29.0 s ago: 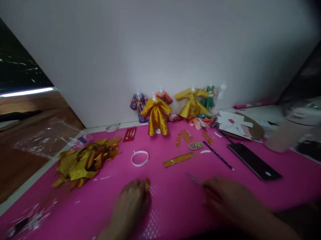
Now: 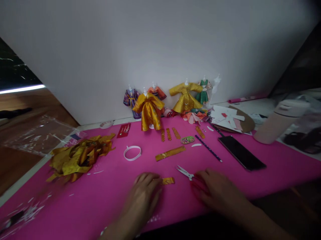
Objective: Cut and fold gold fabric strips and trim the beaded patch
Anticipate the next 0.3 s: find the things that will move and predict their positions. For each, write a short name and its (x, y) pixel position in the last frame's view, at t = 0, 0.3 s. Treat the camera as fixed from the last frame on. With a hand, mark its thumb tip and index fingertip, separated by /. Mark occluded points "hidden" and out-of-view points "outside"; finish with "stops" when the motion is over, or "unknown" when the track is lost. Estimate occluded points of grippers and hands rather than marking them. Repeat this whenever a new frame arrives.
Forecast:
red-handled scissors: (195, 181) (220, 193)
short gold fabric strip: (167, 181) (150, 181)
left hand: (159, 187)/(165, 183) (174, 191)/(180, 183)
right hand: (200, 185)/(196, 181) (231, 210)/(217, 191)

